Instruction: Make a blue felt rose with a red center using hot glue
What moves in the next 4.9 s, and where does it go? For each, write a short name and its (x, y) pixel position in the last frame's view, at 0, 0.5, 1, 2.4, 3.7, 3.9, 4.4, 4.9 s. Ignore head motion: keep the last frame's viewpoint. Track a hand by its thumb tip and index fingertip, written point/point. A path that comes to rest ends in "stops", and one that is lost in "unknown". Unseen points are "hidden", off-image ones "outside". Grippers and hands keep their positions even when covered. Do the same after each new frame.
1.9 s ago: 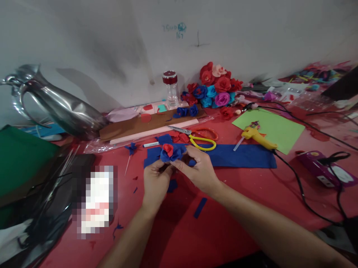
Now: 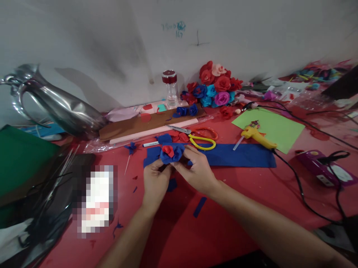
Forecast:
left hand: (175, 163)/(178, 159) (178, 161)/(179, 160) (174, 159)/(170, 159) (171, 164)/(166, 159) (172, 164)/(170, 156) (173, 164)/(171, 157) (174, 164)/(172, 157) (174, 164)/(172, 161)

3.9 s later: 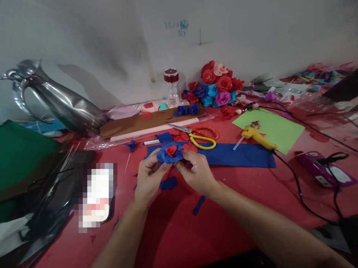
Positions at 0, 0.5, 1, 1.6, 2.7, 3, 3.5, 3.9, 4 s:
left hand: (173, 162)/(172, 155) (175, 162)/(173, 155) (175, 162)/(172, 159) (175, 160)/(172, 157) (177, 161)/(177, 161) (177, 160)/(179, 158) (173, 162)/(178, 162) (177, 160)/(178, 158) (177, 159)/(178, 158)
right hand: (173, 162)/(170, 167) (174, 161)/(170, 166) (175, 164)/(172, 169) (176, 166)/(172, 171) (171, 160)/(170, 159) stops

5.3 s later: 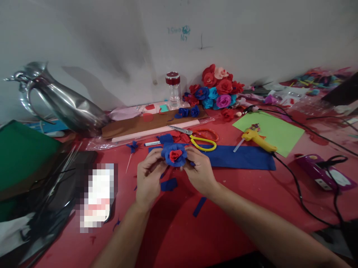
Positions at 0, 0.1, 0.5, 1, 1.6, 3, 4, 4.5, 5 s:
left hand: (170, 161)/(169, 155) (169, 161)/(167, 155) (168, 157)/(171, 164) (168, 156)/(171, 160) (170, 158)/(169, 155) (176, 158)/(174, 157) (179, 162)/(178, 157) (178, 160)/(177, 158) (178, 161)/(178, 162)
right hand: (182, 159)/(181, 168) (182, 160)/(181, 169) (182, 158)/(180, 166) (182, 160)/(180, 166) (180, 160)/(177, 167) (180, 159)/(179, 167) (180, 160)/(178, 166) (175, 160)/(174, 166) (173, 164)/(178, 169)

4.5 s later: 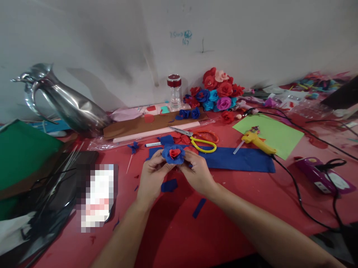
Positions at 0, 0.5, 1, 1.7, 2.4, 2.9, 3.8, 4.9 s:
blue felt rose with red center: (174, 154) (174, 155) (174, 153) (169, 156) (169, 157) (168, 155) (169, 149) (169, 158)
left hand: (179, 161)/(177, 159) (179, 162)/(178, 163) (178, 163)/(177, 160) (178, 164)/(172, 165) (177, 162)/(171, 168) (176, 160)/(173, 162) stops

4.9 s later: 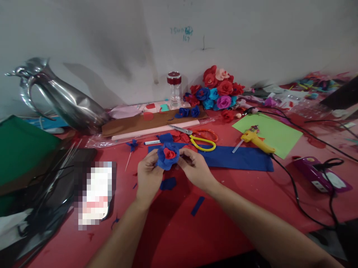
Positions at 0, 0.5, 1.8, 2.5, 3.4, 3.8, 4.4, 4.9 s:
blue felt rose with red center: (168, 156) (171, 155) (171, 155) (168, 153) (170, 154) (169, 152) (175, 159) (175, 159)
left hand: (173, 158)/(172, 162) (174, 158)/(170, 166) (174, 157)/(173, 162) (174, 156)/(172, 163) (174, 156)/(173, 163) (173, 154)/(172, 163) (181, 162)/(178, 165) (179, 160)/(177, 168)
right hand: (173, 157)/(174, 161) (180, 148)/(182, 159) (179, 152)/(183, 159) (179, 152)/(182, 161) (178, 154)/(182, 160) (180, 155)/(184, 160) (179, 150)/(181, 153) (182, 151)/(185, 156)

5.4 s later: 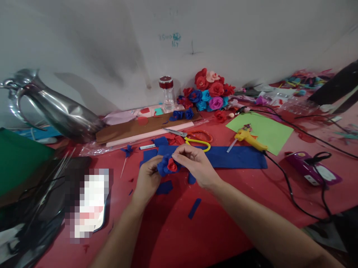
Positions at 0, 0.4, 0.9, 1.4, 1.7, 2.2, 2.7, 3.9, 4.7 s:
blue felt rose with red center: (169, 165) (166, 160) (167, 162) (166, 161) (166, 162) (164, 159) (157, 155) (153, 152) (132, 149)
scissors with yellow and red handles: (189, 139) (189, 139) (189, 139) (189, 139) (189, 139) (189, 139) (189, 139) (186, 138) (178, 163)
left hand: (173, 165)/(172, 171) (173, 163)/(170, 169) (174, 163)/(169, 169) (173, 162)/(170, 169) (172, 162)/(170, 170) (168, 160)/(167, 165) (167, 161)/(163, 160) (157, 158)/(153, 160) (140, 153)/(136, 151)
right hand: (172, 155)/(176, 160) (177, 147)/(179, 156) (175, 150)/(179, 158) (177, 151)/(180, 159) (174, 156)/(178, 161) (178, 149)/(180, 156) (167, 166)/(165, 162) (199, 143)/(193, 141) (165, 169)/(165, 159)

